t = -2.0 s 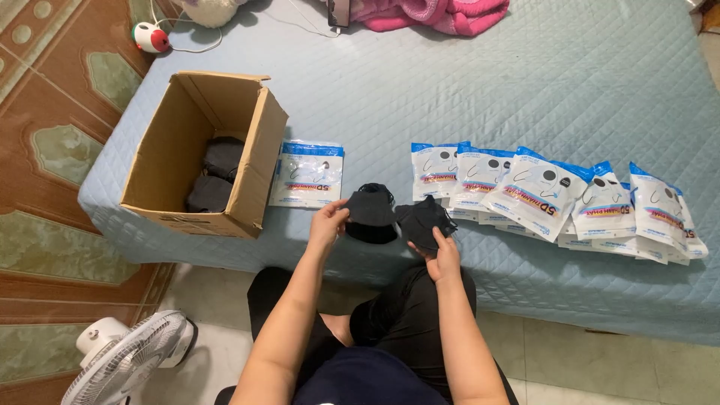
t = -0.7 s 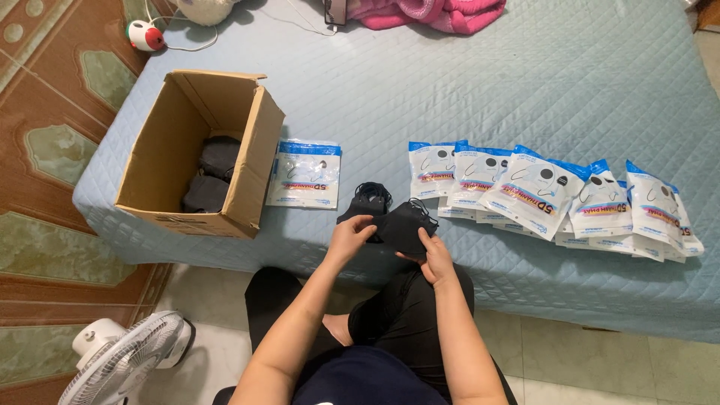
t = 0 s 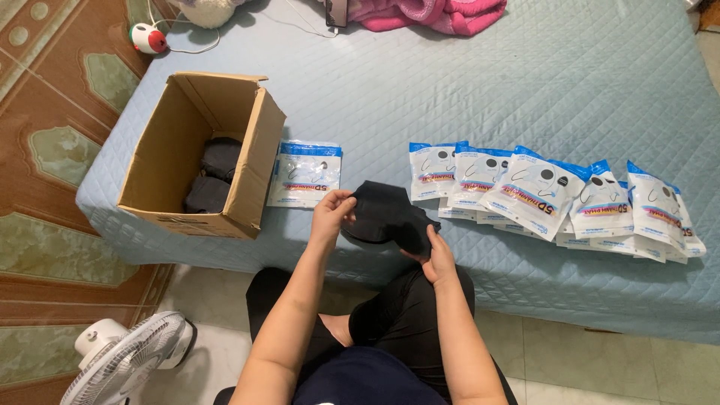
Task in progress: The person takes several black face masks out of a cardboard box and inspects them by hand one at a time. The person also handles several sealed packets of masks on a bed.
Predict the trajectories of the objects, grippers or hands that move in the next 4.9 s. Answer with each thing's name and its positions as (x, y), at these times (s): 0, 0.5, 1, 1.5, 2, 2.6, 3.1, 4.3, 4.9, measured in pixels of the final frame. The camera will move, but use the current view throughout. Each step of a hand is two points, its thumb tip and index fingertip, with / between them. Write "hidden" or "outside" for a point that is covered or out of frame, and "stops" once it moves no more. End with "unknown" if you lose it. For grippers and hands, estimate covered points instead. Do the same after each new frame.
stack of black face masks: (414, 232) (422, 225) (414, 227) (405, 228) (407, 230) (409, 230) (407, 231) (426, 222) (415, 224)
black face mask: (380, 205) (368, 218) (369, 221) (361, 212) (361, 212) (361, 212) (361, 212) hidden hidden
left hand: (353, 201)/(352, 195) (346, 221)/(346, 212) (351, 219)/(350, 209) (381, 230)/(379, 213) (382, 231)/(381, 214) (383, 232)/(384, 222) (385, 238)/(382, 220) (350, 217)/(346, 205) (352, 219)/(345, 210)
right hand: (430, 223)/(418, 224) (446, 221)/(429, 220) (432, 224)/(421, 222) (424, 225)/(414, 227) (421, 225)/(415, 233) (420, 223)/(416, 234) (421, 223)/(415, 227) (441, 226)/(438, 220) (429, 228)/(427, 220)

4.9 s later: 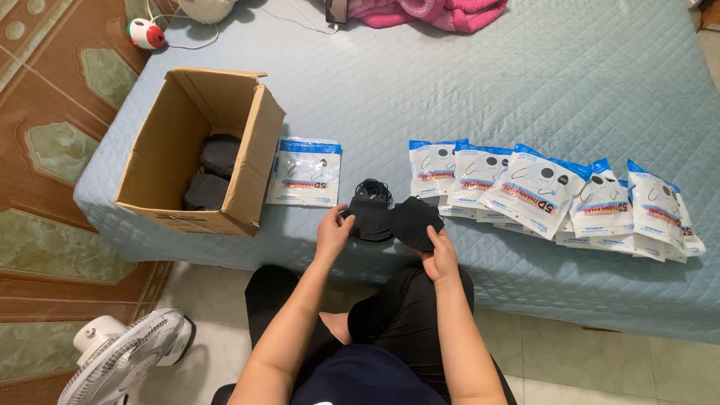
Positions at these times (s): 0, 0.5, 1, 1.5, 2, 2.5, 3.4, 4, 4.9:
stack of black face masks: (415, 223) (407, 228) (427, 223) (374, 213) (377, 223) (363, 245) (290, 302) (290, 301) (334, 301)
white and blue mask packet: (306, 172) (306, 172) (306, 172) (306, 172) (306, 172) (306, 172) (298, 173) (301, 172) (353, 247)
left hand: (352, 218)/(345, 208) (376, 223)/(375, 220) (350, 218)/(350, 209) (352, 207)/(346, 205) (372, 234)/(365, 228) (363, 261)/(356, 214) (289, 296)/(288, 278) (288, 294)/(286, 275) (333, 301)/(337, 279)
right hand: (430, 227)/(427, 218) (422, 228)/(417, 224) (441, 226)/(442, 220) (379, 217)/(399, 201) (375, 227)/(390, 212) (362, 249)/(366, 237) (309, 210)/(308, 189) (318, 198)/(321, 198) (353, 277)/(349, 265)

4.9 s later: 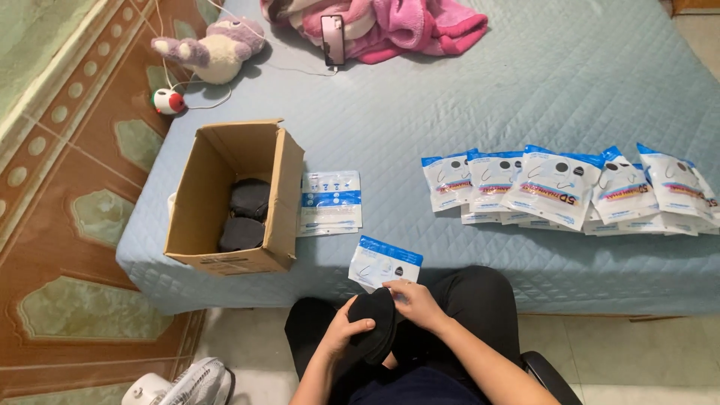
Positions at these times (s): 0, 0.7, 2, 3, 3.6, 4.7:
stack of black face masks: (374, 323) (380, 325) (394, 312) hidden hidden hidden
white and blue mask packet: (385, 267) (402, 270) (391, 269) (384, 271) (437, 238) (610, 170)
left hand: (374, 322)/(373, 301) (378, 321)/(380, 296) (384, 309)/(389, 291) (385, 291)/(381, 275) (392, 293)/(393, 277) (369, 290)/(369, 281)
right hand: (387, 298)/(382, 287) (399, 298)/(410, 303) (399, 293)/(404, 299) (394, 300)/(386, 287) (450, 268)/(448, 257) (661, 193)/(672, 205)

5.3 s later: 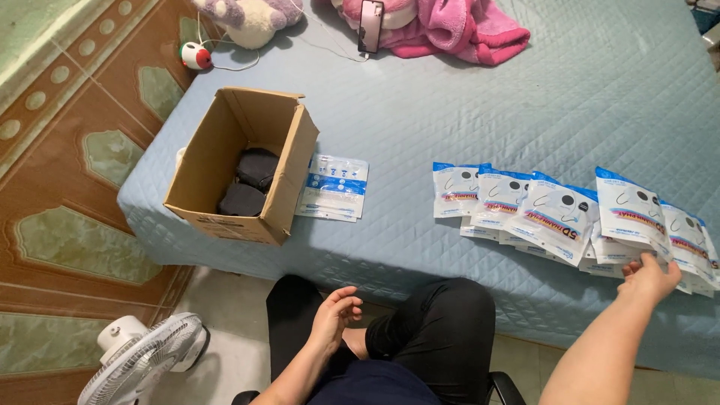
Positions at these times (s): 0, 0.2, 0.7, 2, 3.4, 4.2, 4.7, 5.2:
stack of black face masks: (242, 201) (242, 201) (242, 201) (269, 224) (287, 234) (410, 278) (424, 278) (441, 277)
white and blue mask packet: (631, 211) (664, 226) stops
left hand: (352, 298)/(356, 289) (349, 297)/(352, 289) (340, 294)/(346, 286) (278, 219)/(284, 215) (283, 241)/(279, 208) (402, 282)/(391, 269) (420, 279)/(408, 270) (438, 284)/(426, 273)
right hand: (646, 256)/(678, 262) (656, 271)/(690, 274) (391, 227)/(388, 222) (376, 237)/(385, 247) (374, 246)/(371, 241) (418, 283)/(418, 266) (454, 274)/(426, 279) (460, 262)/(439, 261)

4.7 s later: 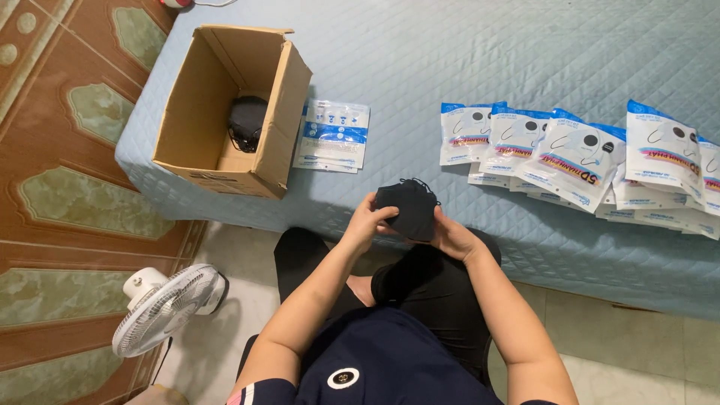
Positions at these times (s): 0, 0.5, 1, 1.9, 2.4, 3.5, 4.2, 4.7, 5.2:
stack of black face masks: (406, 209) (426, 209) (434, 202) (447, 197) (443, 196) (432, 200) (444, 192) (449, 191) (441, 193)
black face mask: hidden hidden hidden (401, 162) (392, 188) (388, 184) (388, 184) hidden hidden
black face mask: hidden hidden hidden hidden hidden hidden (394, 162) (387, 186) (389, 190)
left hand: (399, 209)/(388, 201) (418, 215)/(408, 205) (411, 211)/(403, 191) (371, 169)/(368, 165) (368, 190)/(369, 182) (405, 200)/(402, 186) (370, 173)/(367, 169) (366, 190)/(366, 182) (367, 192)/(367, 183)
right hand: (434, 204)/(408, 211) (445, 195)/(426, 195) (454, 185)/(429, 190) (454, 188)/(444, 190) (455, 199)/(442, 188) (436, 205)/(432, 193) (448, 198)/(446, 189) (455, 196)/(452, 191) (451, 201)/(446, 191)

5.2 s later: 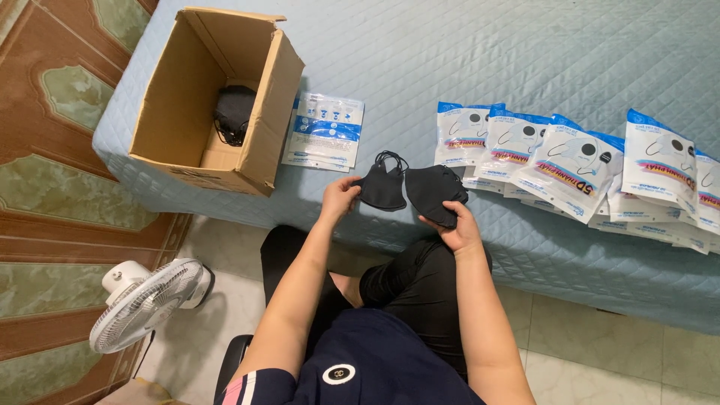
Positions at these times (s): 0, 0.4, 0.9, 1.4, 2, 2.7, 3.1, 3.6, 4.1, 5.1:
stack of black face masks: (434, 194) (429, 195) (421, 198) (422, 199) (437, 194) (421, 204) (422, 205) (425, 203) (426, 203) (415, 212)
black face mask: (381, 188) (380, 188) (372, 177) (372, 177) hidden hidden hidden hidden hidden hidden
left hand: (359, 189)/(359, 180) (358, 187)/(353, 177) (396, 195)/(389, 176) (389, 196)/(390, 190) (358, 185)/(357, 177) (412, 200)/(404, 195) (410, 205)/(408, 196) (415, 204)/(403, 185) (403, 204)/(400, 188) (385, 184)/(385, 182)
right hand: (444, 202)/(439, 191) (438, 204)/(435, 190) (429, 208)/(427, 191) (429, 205)/(427, 192) (442, 198)/(440, 191) (438, 191)/(423, 195) (441, 187)/(415, 195) (447, 182)/(419, 189) (452, 184)/(420, 191) (420, 201)/(422, 193)

